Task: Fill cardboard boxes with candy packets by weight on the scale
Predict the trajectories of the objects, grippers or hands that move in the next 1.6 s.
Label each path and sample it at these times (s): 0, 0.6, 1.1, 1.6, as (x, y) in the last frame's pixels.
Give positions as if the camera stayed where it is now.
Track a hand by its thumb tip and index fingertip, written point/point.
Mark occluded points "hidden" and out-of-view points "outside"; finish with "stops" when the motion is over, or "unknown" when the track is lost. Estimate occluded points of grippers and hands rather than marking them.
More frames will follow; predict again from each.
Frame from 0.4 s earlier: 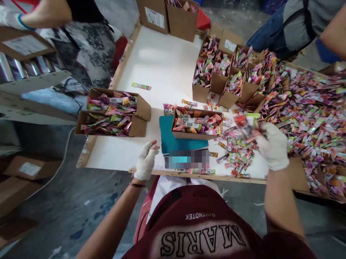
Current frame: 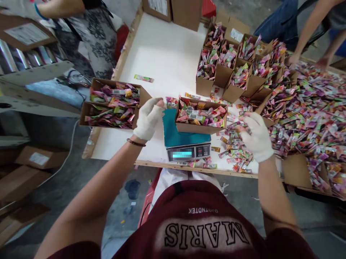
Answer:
left hand: (163, 101)/(164, 100) (178, 108)/(179, 108) (162, 109)/(164, 109) (186, 111)/(184, 109)
right hand: (239, 127)/(237, 121) (223, 118)/(220, 119) (266, 141)/(266, 137) (257, 116)/(265, 121)

